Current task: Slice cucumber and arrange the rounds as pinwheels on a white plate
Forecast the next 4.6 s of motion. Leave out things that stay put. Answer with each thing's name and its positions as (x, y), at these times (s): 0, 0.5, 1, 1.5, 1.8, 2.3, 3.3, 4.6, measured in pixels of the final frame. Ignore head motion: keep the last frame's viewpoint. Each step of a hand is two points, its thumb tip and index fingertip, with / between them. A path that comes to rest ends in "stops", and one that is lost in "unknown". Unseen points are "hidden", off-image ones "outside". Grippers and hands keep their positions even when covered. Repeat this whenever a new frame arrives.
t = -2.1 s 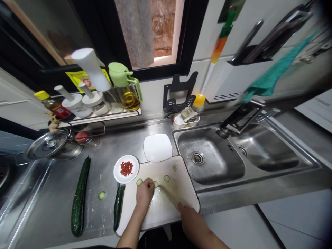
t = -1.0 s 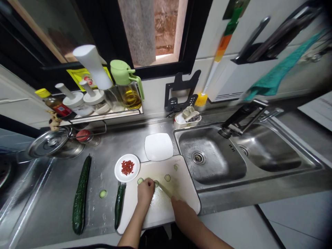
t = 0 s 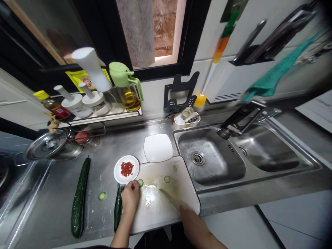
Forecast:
black-handled kitchen knife: (173, 201) (174, 200) (175, 201) (174, 199) (170, 193) (168, 192) (171, 195) (185, 175)
thin cucumber round: (167, 179) (167, 179) (168, 180) (158, 182) (157, 182) (156, 182) (147, 181) (140, 182)
left hand: (136, 183)/(138, 184) (163, 180)/(163, 177) (165, 179)/(166, 179) (154, 182)/(156, 182) (152, 183)/(155, 183) (152, 182)/(155, 183) (146, 181)/(146, 182) (138, 188)/(137, 183)
right hand: (189, 218)/(180, 208) (189, 219)/(180, 209) (191, 218)/(181, 210) (191, 217)/(180, 207) (186, 209)/(176, 202) (183, 208)/(174, 202) (187, 213)/(177, 203) (191, 197)/(186, 182)

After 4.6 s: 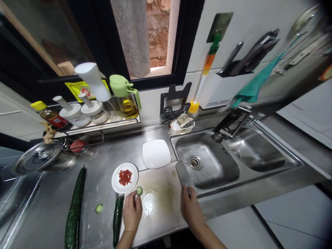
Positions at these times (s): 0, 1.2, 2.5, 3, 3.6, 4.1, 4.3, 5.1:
white square plate: (156, 154) (156, 154) (160, 181) stops
thin cucumber round: (139, 190) hidden (139, 190) (139, 190) (139, 190) (139, 190) (144, 188) (159, 182)
left hand: (137, 197)/(136, 191) (145, 176)/(140, 171) (150, 198)/(149, 201) (151, 198)/(150, 200) (135, 192)/(134, 190) (137, 191)/(137, 192) (142, 191)/(142, 192) (157, 178)/(156, 181)
right hand: (190, 201)/(184, 187) (178, 177)/(177, 176) (177, 188)/(175, 179) (177, 188)/(177, 182) (176, 188)/(177, 182) (177, 188)/(177, 180) (173, 185)/(172, 175) (162, 183)/(161, 184)

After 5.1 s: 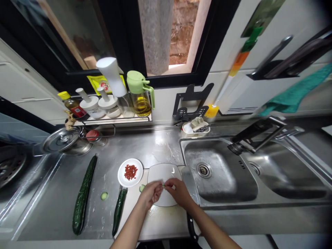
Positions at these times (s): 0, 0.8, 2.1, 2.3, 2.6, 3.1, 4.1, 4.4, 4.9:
thin cucumber round: (163, 185) (164, 173) (164, 170) stops
thin cucumber round: (142, 188) (142, 188) (142, 188) (142, 188) (142, 188) (142, 188) (143, 187) (146, 186) (159, 186)
left hand: (161, 181)/(160, 183) (161, 170)/(163, 170) (160, 173)/(164, 166) (159, 173)/(164, 166) (160, 172)/(164, 166) (141, 187)/(141, 181) (140, 189)/(143, 186) (142, 188)/(143, 188) (157, 183)/(156, 185)
right hand: (167, 186)/(165, 188) (169, 174)/(167, 176) (168, 176)/(164, 172) (168, 177)/(164, 172) (168, 176)/(164, 172) (172, 183)/(167, 180) (168, 191)/(163, 188) (167, 191)/(162, 189) (162, 184)/(160, 186)

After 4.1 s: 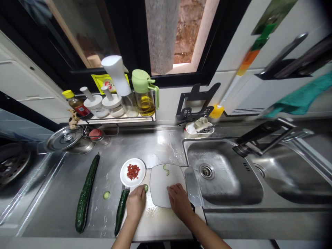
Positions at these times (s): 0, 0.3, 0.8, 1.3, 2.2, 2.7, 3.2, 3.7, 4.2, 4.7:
thin cucumber round: (145, 187) (148, 187) (162, 187) (167, 185) (166, 168) stops
left hand: (143, 189)/(145, 186) (145, 189)/(146, 189) (160, 184)/(160, 186) (166, 186)/(167, 183) (163, 171)/(164, 170) (163, 171)/(164, 171) (164, 171)/(164, 171) (163, 172)/(165, 172) (144, 190)/(143, 185) (142, 190)/(144, 188)
right hand: (171, 192)/(166, 189) (170, 192)/(165, 190) (165, 185)/(163, 187) (170, 186)/(169, 188) (171, 166)/(169, 169) (169, 165)/(169, 168) (169, 167)/(169, 168) (171, 168)/(170, 170) (176, 187)/(173, 190) (175, 198)/(173, 202)

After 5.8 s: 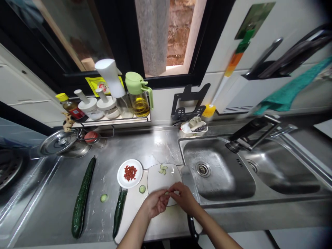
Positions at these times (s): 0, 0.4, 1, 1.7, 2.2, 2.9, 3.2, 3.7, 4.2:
thin cucumber round: (168, 192) (173, 187) (176, 182) stops
left hand: (167, 188)/(167, 192) (171, 186)/(169, 185) (172, 184)/(175, 182) (172, 184)/(174, 181) (172, 183)/(175, 182) (168, 183)/(171, 181) (143, 188)/(143, 183) (140, 191)/(142, 186) (140, 190)/(142, 185)
right hand: (170, 192)/(169, 194) (179, 186)/(177, 189) (181, 178)/(179, 179) (180, 177)/(179, 180) (183, 188)/(177, 180) (183, 187)/(179, 179) (182, 190)/(178, 185) (176, 200)/(173, 197) (176, 201)/(172, 198)

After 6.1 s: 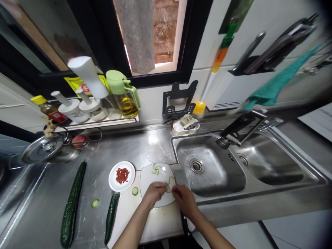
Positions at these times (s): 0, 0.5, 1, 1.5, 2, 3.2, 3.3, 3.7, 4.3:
thin cucumber round: (169, 189) (169, 180) stops
thin cucumber round: (135, 191) (135, 191) (135, 191) (135, 191) (135, 191) (135, 190) (135, 190) (137, 189) (153, 191)
left hand: (169, 187)/(167, 187) (165, 178)/(167, 177) (165, 177)/(168, 177) (165, 177)/(168, 178) (165, 177)/(167, 179) (133, 192)/(134, 187) (133, 192)/(134, 188) (134, 191)/(135, 191) (152, 189)/(152, 193)
right hand: (176, 192)/(172, 192) (174, 183)/(172, 185) (173, 182)/(172, 184) (172, 182)/(172, 184) (172, 183)/(171, 184) (166, 199)/(165, 203) (166, 199)/(165, 203) (163, 200)/(161, 203) (157, 191)/(154, 193)

